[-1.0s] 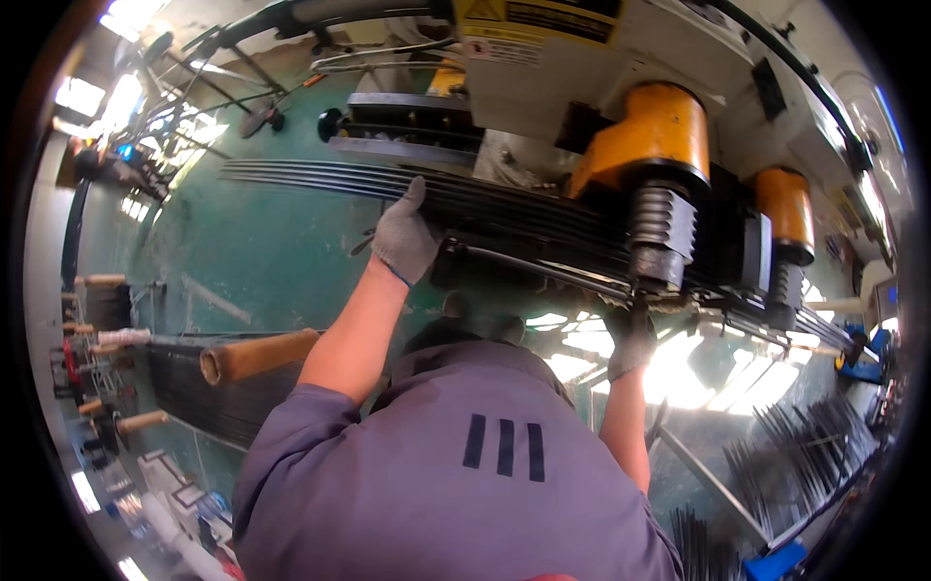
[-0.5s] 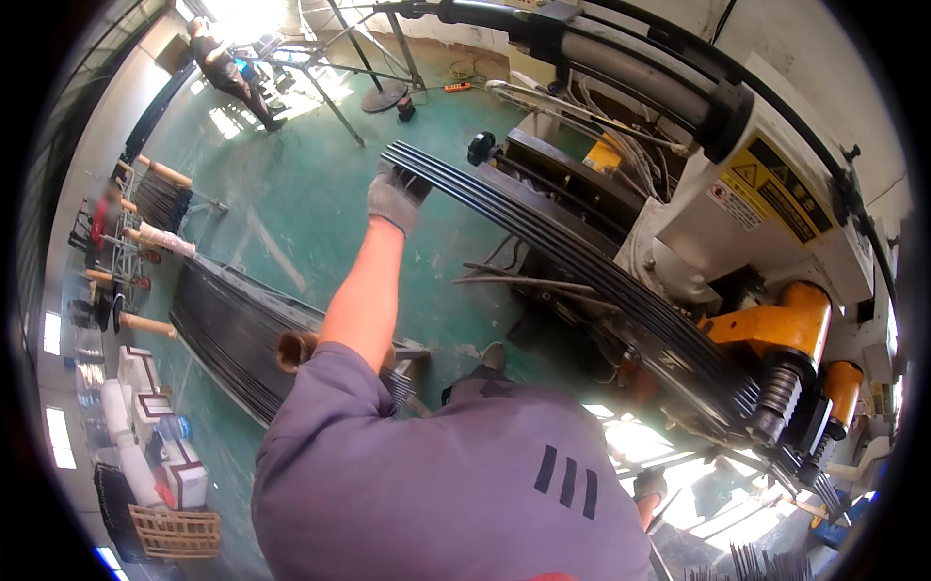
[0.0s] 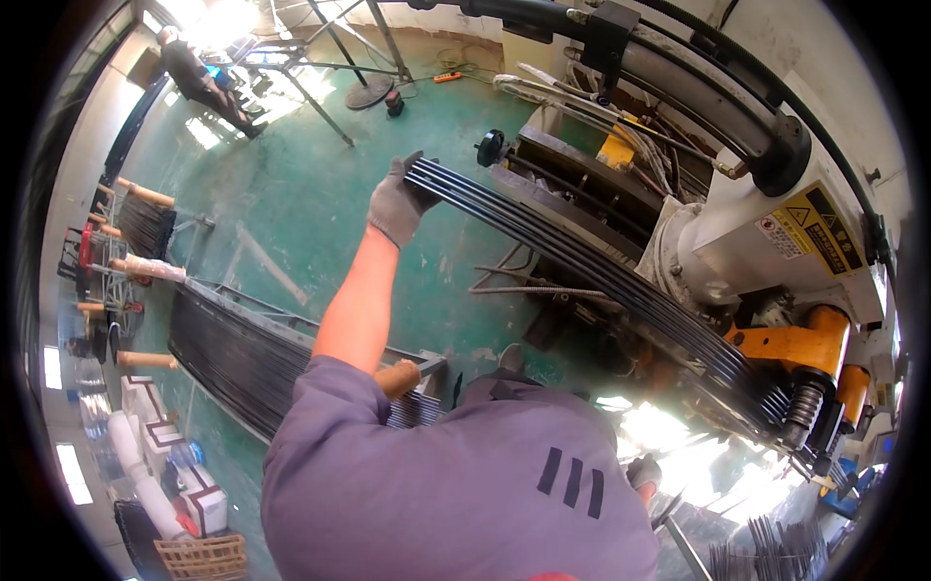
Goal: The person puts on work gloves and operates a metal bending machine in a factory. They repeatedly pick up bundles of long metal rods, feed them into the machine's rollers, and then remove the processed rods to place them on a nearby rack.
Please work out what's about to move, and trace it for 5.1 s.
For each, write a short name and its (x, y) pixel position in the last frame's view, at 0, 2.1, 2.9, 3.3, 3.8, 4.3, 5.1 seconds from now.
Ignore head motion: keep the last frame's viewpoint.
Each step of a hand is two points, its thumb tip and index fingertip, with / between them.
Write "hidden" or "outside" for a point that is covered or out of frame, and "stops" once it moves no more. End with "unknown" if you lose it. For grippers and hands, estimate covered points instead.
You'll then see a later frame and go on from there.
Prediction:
bundle of dark metal rods: (655, 312) (782, 384) (782, 384) (782, 384) (782, 384) (782, 382) (801, 420)
left hand: (396, 158)/(424, 153) (644, 403)/(643, 393) (662, 406)/(661, 408) (680, 361)/(675, 358) (644, 307)/(650, 308) unknown
right hand: (645, 454)/(639, 456) (669, 417)/(677, 403) (650, 446)/(649, 436) (655, 427)/(653, 426) (732, 447)/(734, 438) (810, 415)/(812, 403) (809, 401)/(812, 389)

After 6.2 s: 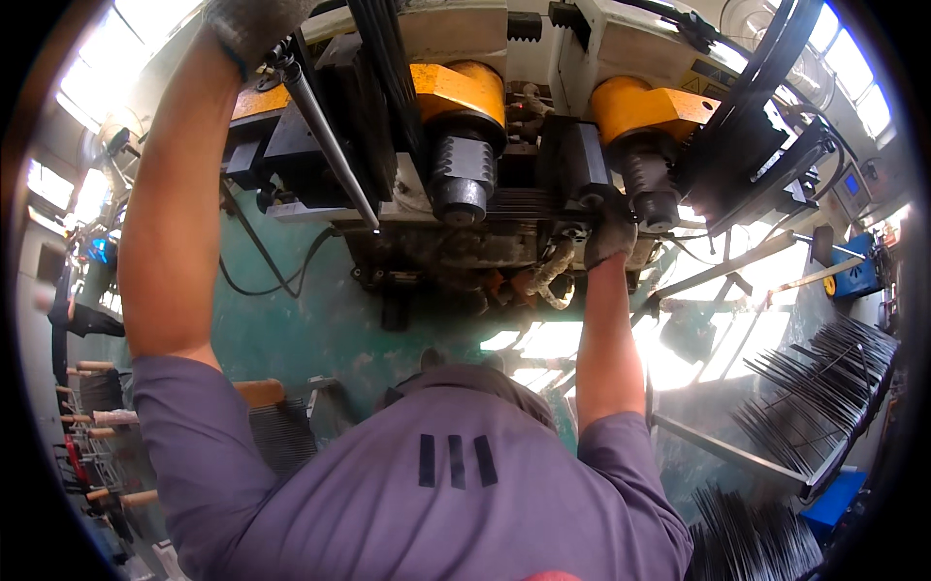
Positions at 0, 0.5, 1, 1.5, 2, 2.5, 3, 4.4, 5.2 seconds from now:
bundle of dark metal rods: (516, 203) (516, 206) (553, 243) (716, 498) (799, 468) hidden hidden hidden hidden
bundle of dark metal rods: hidden hidden hidden hidden hidden hidden hidden (287, 497) (324, 513)
left hand: outside outside (177, 20)/outside (523, 370)/(540, 366) (668, 439)/(665, 431) (561, 466)/(557, 461) (434, 553)/(434, 548) (386, 567)/(373, 563) (309, 513)/(315, 508)
right hand: (603, 201)/(596, 190) (591, 208)/(576, 194) (610, 228)/(606, 218) (770, 478)/(765, 481) (821, 459)/(817, 461) (844, 385)/(853, 379) (466, 480)/(456, 455) (356, 501)/(358, 489) (467, 513)/(479, 503)

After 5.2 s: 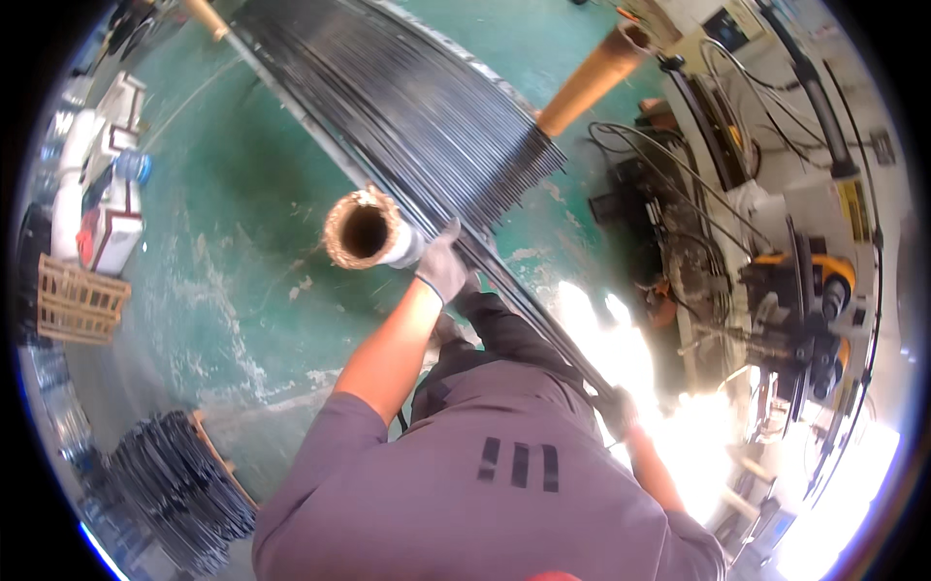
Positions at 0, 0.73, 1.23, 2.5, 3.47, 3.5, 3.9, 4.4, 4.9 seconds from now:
bundle of dark metal rods: (463, 241) (513, 259) (651, 248) (704, 279) (684, 249) (718, 234) (740, 218) (748, 249) (703, 311)
left hand: (458, 222)/(473, 228) (623, 200)/(628, 197) (759, 113)/(765, 117) (757, 144)/(760, 153) (763, 139)/(768, 158) (757, 125)/(764, 143) outside/(673, 14) (681, 5)/(684, 20) (665, 94)/(670, 111)
right hand: (590, 398)/(598, 400) (680, 437)/(683, 435) (749, 410)/(745, 401) (783, 347)/(774, 340) (705, 338)/(704, 340) (700, 341)/(699, 342) (651, 373)/(649, 375) (682, 337)/(672, 339) (694, 344)/(689, 346)

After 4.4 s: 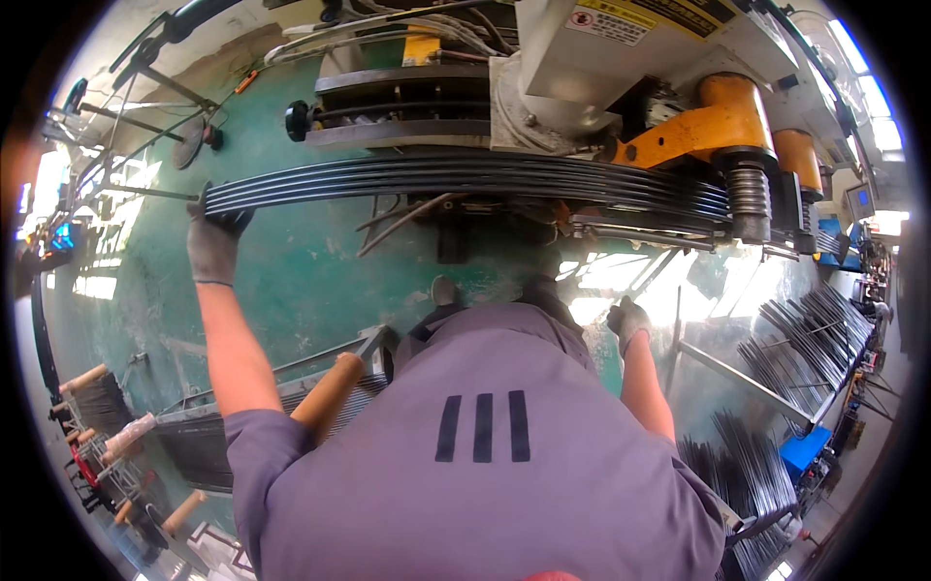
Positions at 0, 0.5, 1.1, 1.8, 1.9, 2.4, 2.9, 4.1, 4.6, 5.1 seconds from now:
bundle of dark metal rods: (582, 180) (615, 226) (585, 201) (682, 177) (679, 173) (683, 173) (684, 173) (673, 164) (637, 149) (665, 170)
left hand: (190, 202)/(216, 180) (332, 240)/(357, 225) (505, 215)/(507, 205) (431, 171)/(458, 142) (430, 169)/(451, 136) (365, 22)/(389, 11) unknown
right hand: (623, 298)/(618, 300) (640, 270)/(638, 274) (646, 291)/(641, 297) (767, 235)/(754, 221) (768, 224)/(751, 210) (765, 212)/(753, 198) (763, 192)/(762, 184) (778, 199)/(773, 187) (771, 196)/(767, 186) (737, 195)/(737, 188)

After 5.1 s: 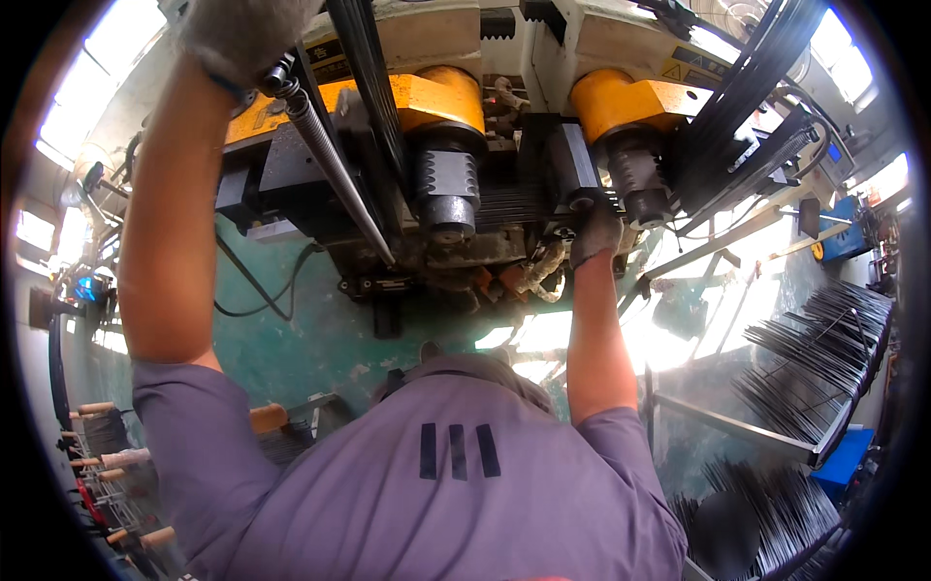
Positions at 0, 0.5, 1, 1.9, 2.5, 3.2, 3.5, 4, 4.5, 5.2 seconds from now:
bundle of dark metal rods: (512, 203) (502, 211) (509, 215) (664, 389) (792, 465) hidden hidden hidden hidden hidden
left hand: outside outside outside (320, 344)/(333, 298) (649, 419)/(650, 413) (605, 446)/(601, 439) (522, 502)/(518, 494) (448, 580)/(447, 575) outside (418, 567)/(414, 563)
right hand: (589, 197)/(588, 189) (579, 199)/(566, 194) (568, 196)/(558, 185) (672, 348)/(671, 345) (817, 440)/(817, 445) (846, 372)/(851, 367) (748, 301)/(753, 285) (407, 515)/(390, 497) (364, 513)/(360, 508) (362, 517)/(361, 502)

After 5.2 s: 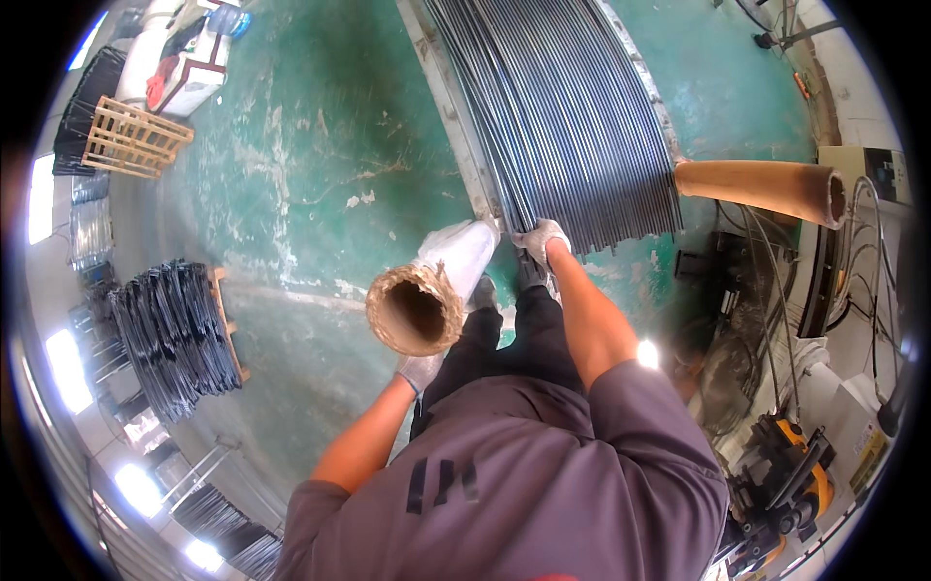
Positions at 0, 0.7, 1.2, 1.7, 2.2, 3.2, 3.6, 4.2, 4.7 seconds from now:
bundle of dark metal rods: (477, 109) (537, 242) (602, 349) (746, 463) (779, 461) (783, 448) (784, 450) (784, 440) (804, 386)
left hand: (450, 336)/(447, 320) (547, 224)/(559, 238) (631, 281)/(635, 292) (804, 445)/(806, 446) (865, 320)/(862, 327) (860, 300)/(858, 314) (843, 357)/(838, 371) (842, 371)/(835, 380) (866, 166)/(864, 181)
right hand: (514, 237)/(529, 229) (597, 459)/(603, 463) (609, 537)/(611, 537) (685, 510)/(691, 505) (724, 524)/(729, 517) (752, 496)/(752, 487) (743, 502)/(738, 496) (729, 472)/(727, 470) (623, 443)/(628, 447)

